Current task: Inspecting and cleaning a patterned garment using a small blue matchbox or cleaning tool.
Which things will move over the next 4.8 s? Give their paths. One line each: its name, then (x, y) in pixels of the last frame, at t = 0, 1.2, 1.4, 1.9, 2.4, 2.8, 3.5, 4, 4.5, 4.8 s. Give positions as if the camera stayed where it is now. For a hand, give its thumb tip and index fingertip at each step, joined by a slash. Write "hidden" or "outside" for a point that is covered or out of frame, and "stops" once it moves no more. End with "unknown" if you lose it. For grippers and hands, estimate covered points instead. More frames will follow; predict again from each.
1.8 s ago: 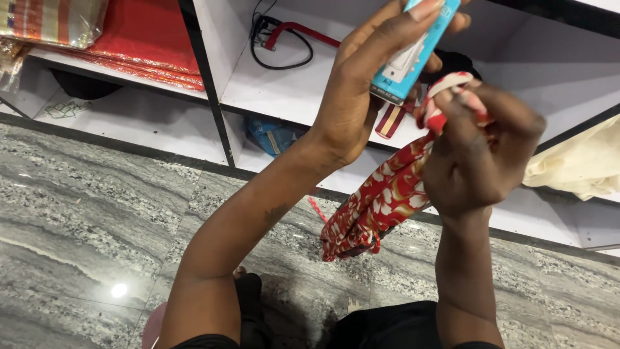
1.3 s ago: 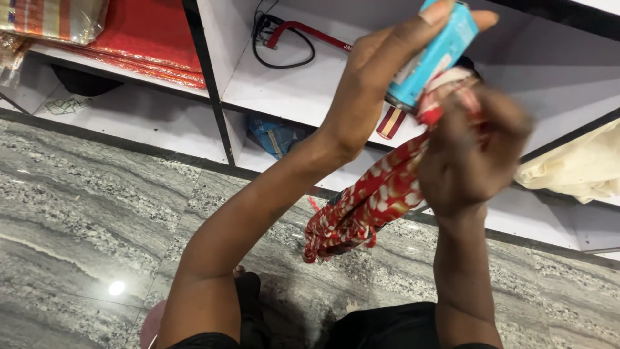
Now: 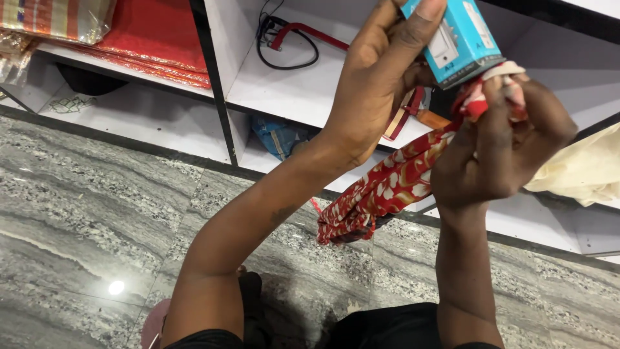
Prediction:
small blue box: (455, 41) (458, 45) (463, 37) (517, 50) (501, 43) (514, 64) (502, 52) (505, 58) (486, 59) (497, 61)
red floral cloth: (397, 180) (405, 178) (400, 183) (399, 184) (401, 183) (417, 188) (415, 185) (420, 184) stops
left hand: (418, 22)/(440, 17) (436, 34)/(442, 15) (432, 34)/(436, 22) (479, 81)/(492, 48) (465, 66)/(483, 54) (492, 82)/(496, 69) (470, 75)/(489, 66) (480, 79)/(482, 67) (472, 87)/(479, 55) (471, 88)/(481, 31)
right hand: (479, 111)/(494, 79) (489, 106)/(498, 84) (483, 101)/(506, 67) (518, 108)/(538, 77) (483, 114)/(473, 105) (539, 108)/(539, 89) (475, 103)/(472, 107) (502, 104)/(495, 103) (511, 92)/(511, 83) (501, 102)/(497, 98)

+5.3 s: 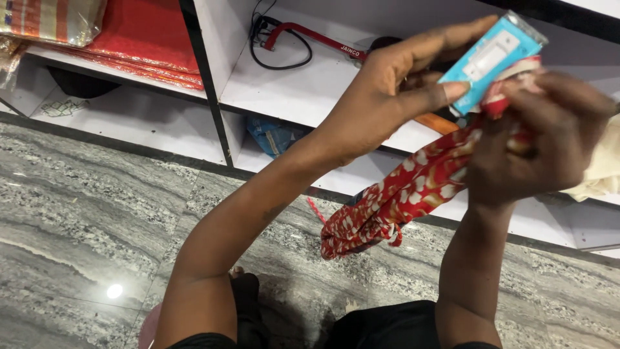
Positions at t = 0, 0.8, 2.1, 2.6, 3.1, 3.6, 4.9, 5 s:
small blue box: (492, 60) (496, 50) (419, 103) (434, 83) (416, 90) (423, 86) stops
red floral cloth: (417, 186) (411, 188) (403, 197) (398, 194) (388, 207) (388, 203) stops
left hand: (461, 91)/(477, 30) (448, 93)/(471, 40) (470, 54)/(458, 18) (431, 50)/(460, 46) (406, 41)/(446, 38) (415, 53)/(436, 37) (393, 46)/(439, 61) (399, 45)/(440, 67)
right hand: (506, 100)/(500, 96) (468, 90)/(469, 89) (455, 105)/(467, 107) (447, 114)/(454, 118) (425, 136)/(424, 137) (408, 133)/(411, 135) (425, 132)/(424, 127) (406, 138)/(407, 137)

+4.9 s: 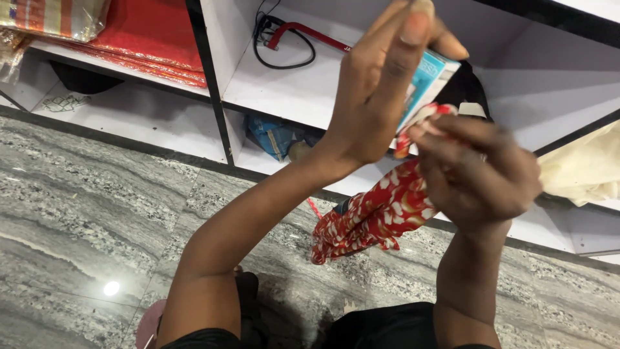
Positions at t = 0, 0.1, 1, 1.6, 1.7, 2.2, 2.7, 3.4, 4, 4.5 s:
small blue box: (426, 85) (429, 83) (430, 59) (469, 81) (483, 97) (469, 101) (469, 99) (449, 86) (461, 84) (463, 91)
red floral cloth: (392, 202) (393, 201) (392, 204) (397, 197) (408, 200) (409, 197) (404, 196) (393, 202) (390, 201) (394, 205)
left hand: (403, 44)/(448, 60) (410, 43)/(449, 67) (486, 58)/(460, 43) (467, 51)/(487, 65) (485, 70)/(489, 88) (482, 69)/(475, 94) (478, 65)/(480, 91) (443, 42)/(482, 54) (456, 54)/(462, 81) (463, 60)/(476, 69)
right hand: (432, 132)/(431, 127) (412, 138)/(413, 137) (429, 137)/(441, 134) (454, 123)/(460, 126) (472, 125)/(475, 129) (484, 120)/(487, 116) (471, 124)/(479, 121) (472, 111)/(466, 112) (428, 122)/(440, 126) (432, 134)/(441, 131)

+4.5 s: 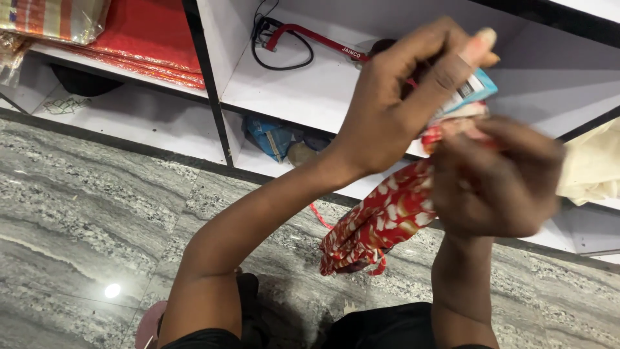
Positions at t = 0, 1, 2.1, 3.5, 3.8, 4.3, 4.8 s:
small blue box: (465, 95) (467, 108) (440, 117) (450, 121) (450, 121) (441, 114) (441, 113)
red floral cloth: (395, 207) (419, 206) (414, 216) (420, 219) stops
left hand: (467, 65)/(478, 74) (515, 96)/(515, 66) (466, 81)/(484, 75) (481, 94)/(496, 71) (479, 93)/(497, 70) (462, 72)/(481, 57) (466, 70)/(490, 46)
right hand: (434, 138)/(442, 135) (510, 123)/(519, 123) (486, 139)/(492, 118) (496, 144)/(502, 127) (490, 127)/(504, 127) (473, 142)/(479, 131) (471, 137)/(476, 133)

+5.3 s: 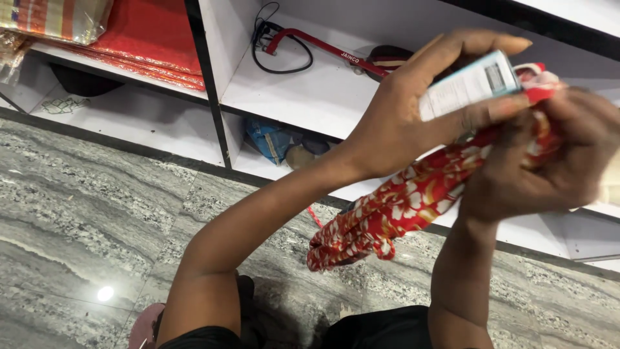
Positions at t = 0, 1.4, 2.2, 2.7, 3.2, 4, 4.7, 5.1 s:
small blue box: (469, 87) (457, 81) (481, 92) (449, 53) (455, 59) (463, 82) (447, 62) (457, 69)
red floral cloth: (417, 194) (415, 190) (405, 196) (388, 190) (389, 190) (416, 187) (402, 201) (401, 202)
left hand: (501, 119)/(505, 63) (484, 86)/(481, 54) (475, 83)/(499, 80) (419, 54)/(462, 36) (444, 54)/(475, 56) (453, 79)/(483, 58) (457, 70)/(457, 72) (442, 63)/(456, 74)
right hand: (530, 104)/(550, 100) (490, 100)/(512, 98) (505, 110)/(531, 104) (462, 111)/(459, 89) (475, 104)/(462, 85) (520, 112)/(512, 73) (455, 133)/(434, 119) (458, 121)/(435, 114)

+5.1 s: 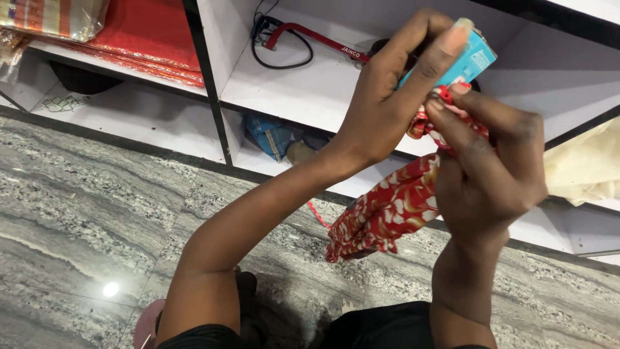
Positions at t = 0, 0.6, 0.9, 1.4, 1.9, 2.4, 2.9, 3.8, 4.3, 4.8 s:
small blue box: (461, 60) (462, 73) (448, 57) (460, 63) (458, 67) (462, 65) (434, 51) (448, 74) (472, 71) (478, 54)
red floral cloth: (403, 199) (407, 196) (391, 203) (395, 199) (399, 207) (401, 200) (402, 164) (401, 196) (404, 187) (400, 193)
left hand: (445, 54)/(459, 65) (462, 39)/(467, 74) (422, 37)/(448, 51) (435, 45)/(451, 72) (436, 35)/(465, 33) (448, 70)/(461, 71) (421, 21)/(446, 12) (424, 55)/(466, 66) (443, 54)/(488, 86) (437, 48)/(475, 16)
right hand: (461, 114)/(438, 108) (487, 134)/(468, 98) (441, 120)/(423, 110) (443, 122)/(427, 115) (439, 134)/(422, 122) (467, 118)/(441, 108) (487, 63)/(489, 26) (488, 88)/(496, 86) (477, 110)/(500, 107) (456, 112)/(466, 115)

